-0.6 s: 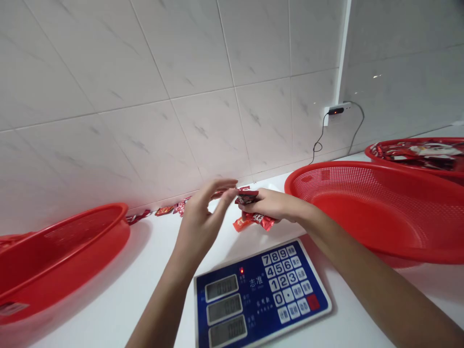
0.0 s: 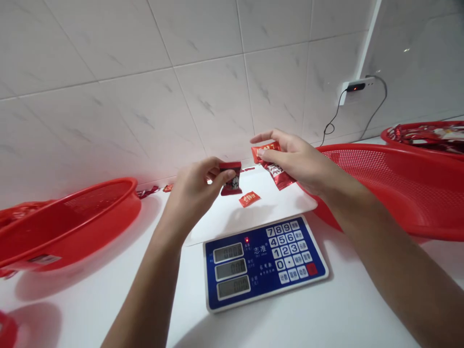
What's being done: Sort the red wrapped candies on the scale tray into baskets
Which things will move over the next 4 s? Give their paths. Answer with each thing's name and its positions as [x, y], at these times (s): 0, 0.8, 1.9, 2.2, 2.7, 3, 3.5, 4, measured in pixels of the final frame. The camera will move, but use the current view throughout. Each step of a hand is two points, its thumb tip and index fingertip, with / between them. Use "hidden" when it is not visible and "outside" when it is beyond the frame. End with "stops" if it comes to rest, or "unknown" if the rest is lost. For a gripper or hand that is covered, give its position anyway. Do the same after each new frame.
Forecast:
dark red and black wrapped candy: [231, 178] [238, 195] stops
orange wrapped candy with yellow lettering: [265, 152] [251, 157] [237, 162] [231, 189] [233, 213] stops
square red candy packet with white label: [280, 175] [276, 181] [273, 187] [262, 172] [251, 159] [248, 162] [248, 161] [224, 198]
left hand: [234, 170]/[235, 175] [247, 170]/[244, 156] [234, 166]/[232, 175] [226, 189]/[222, 202] [254, 177]/[249, 178] [254, 179]/[248, 180] [247, 173]/[242, 181] [229, 192]/[222, 190]
right hand: [257, 154]/[249, 144] [244, 155]/[242, 150] [240, 159]/[239, 168] [257, 166]/[248, 161] [244, 153]/[241, 132] [241, 157]/[238, 139] [242, 158]/[240, 143] [407, 103]/[394, 80]

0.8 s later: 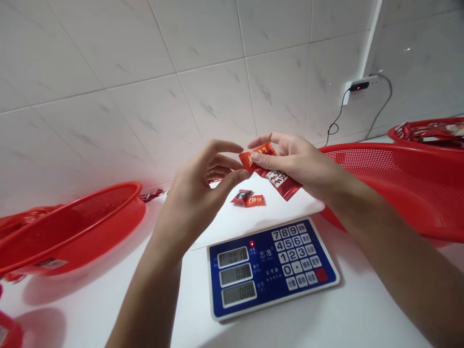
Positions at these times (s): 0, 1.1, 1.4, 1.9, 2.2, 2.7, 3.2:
orange wrapped candy with yellow lettering: [256, 157] [241, 162] [235, 191] [238, 215] stops
square red candy packet with white label: [281, 182] [278, 187] [267, 172] [255, 159] [253, 162] [252, 161] [228, 200]
left hand: [251, 171]/[248, 156] [238, 167]/[236, 176] [230, 190]/[227, 203] [259, 177]/[254, 178] [260, 180]/[253, 180] [252, 173]/[247, 181] [234, 193]/[226, 192]
right hand: [248, 155]/[246, 150] [244, 160]/[243, 169] [261, 166]/[252, 162] [249, 153]/[245, 132] [245, 156]/[242, 138] [246, 158]/[244, 143] [421, 95]/[405, 73]

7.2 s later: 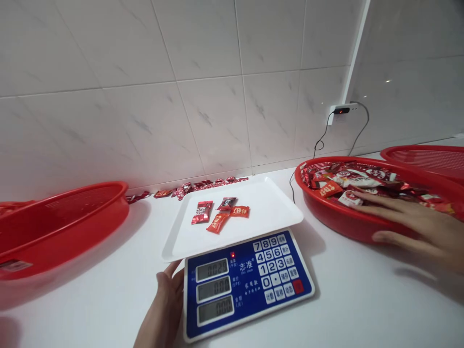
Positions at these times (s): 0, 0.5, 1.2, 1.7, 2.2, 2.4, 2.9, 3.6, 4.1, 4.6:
long red and white candy packet: [351, 199] [348, 209] [259, 162] [233, 189] [230, 190] [234, 197] [229, 216] stops
red candy packet with gold print: hidden hidden [285, 178] [267, 207] [280, 207] [276, 210] [269, 204] [258, 193] [244, 187] [242, 187]
red basket full of candies: [381, 198] [363, 201] stops
left hand: [170, 256]/[186, 247] [122, 270]/[141, 249] [250, 161]/[246, 159] [244, 192]/[238, 186] [227, 188]/[219, 207] [230, 190]/[222, 210] [225, 190]/[217, 198] [268, 211]/[256, 202] [253, 199]/[248, 188] [245, 194]/[242, 200]
right hand: [377, 224]/[350, 201] [357, 211]/[335, 203] [258, 153]/[259, 138] [238, 189]/[235, 181] [238, 189]/[238, 194] [242, 193]/[243, 199] [249, 179]/[248, 173] [242, 161]/[234, 161] [244, 174]/[242, 159] [233, 184]/[239, 189]

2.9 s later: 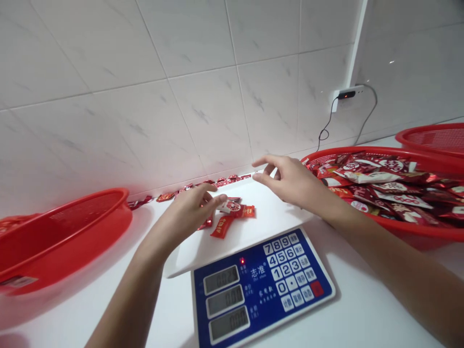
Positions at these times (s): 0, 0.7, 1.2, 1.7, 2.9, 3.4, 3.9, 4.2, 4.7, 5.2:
red candy packet with gold print: [275, 202] [262, 192] [247, 186] [244, 186] [243, 189] [244, 197] stops
left hand: [226, 190]/[218, 200] [275, 212]/[260, 202] [257, 199]/[251, 187] [247, 194]/[245, 201] [243, 193]/[238, 195] [209, 174]/[206, 169] [213, 175]/[209, 170] stops
right hand: [251, 177]/[249, 170] [241, 157]/[233, 158] [245, 171]/[242, 155] [233, 184]/[241, 189] [245, 191]/[243, 176] [324, 143]/[323, 134] [314, 167]/[313, 160] [329, 184]/[323, 190] [334, 160]/[328, 163] unknown

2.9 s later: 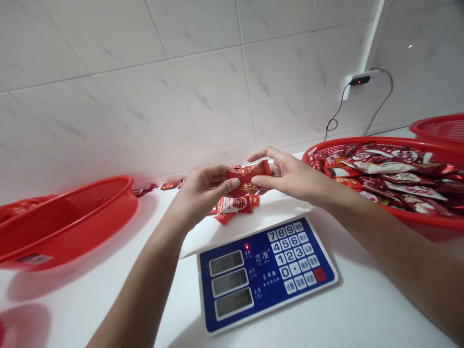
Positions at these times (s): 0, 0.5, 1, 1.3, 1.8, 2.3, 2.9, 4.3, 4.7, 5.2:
tiny red wrapped candy: hidden hidden hidden hidden hidden hidden hidden [221, 163] [228, 170] [232, 178]
left hand: [248, 180]/[243, 182] [214, 159]/[210, 154] [218, 161]/[214, 156] [216, 160]/[213, 156] [218, 160]/[216, 158] [218, 157]/[214, 158] [218, 159]/[213, 158] [226, 166]/[224, 163] [231, 172]/[238, 172] [233, 181]/[228, 174]
right hand: [250, 178]/[248, 163] [334, 129]/[333, 121] [321, 156]/[320, 149] [336, 174]/[329, 179] [343, 149]/[336, 152] unknown

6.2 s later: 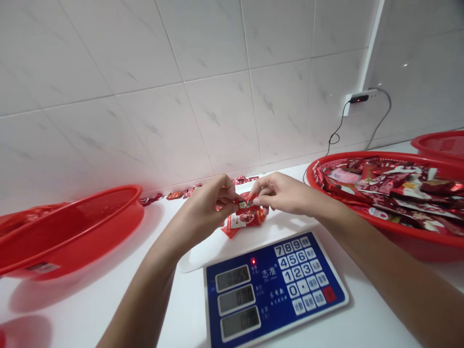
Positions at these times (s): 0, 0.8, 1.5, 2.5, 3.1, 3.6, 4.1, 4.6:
tiny red wrapped candy: [244, 204] [232, 208] [232, 208] [232, 208] [232, 208] [226, 206] [209, 172] [210, 170]
red candy packet with green ends: hidden hidden hidden hidden [356, 194] [253, 181] [245, 188] [268, 197]
left hand: [238, 204]/[231, 201] [227, 190]/[223, 192] [232, 191]/[227, 193] [228, 187]/[222, 191] [227, 190]/[223, 194] [230, 204]/[235, 196] [218, 175]/[207, 163] [220, 173]/[208, 158]
right hand: [252, 204]/[249, 205] [265, 173]/[264, 169] [267, 167]/[264, 166] [380, 165]/[370, 164] [354, 198]/[344, 193] [252, 179]/[252, 179] [249, 181]/[247, 179] [262, 174]/[260, 162]

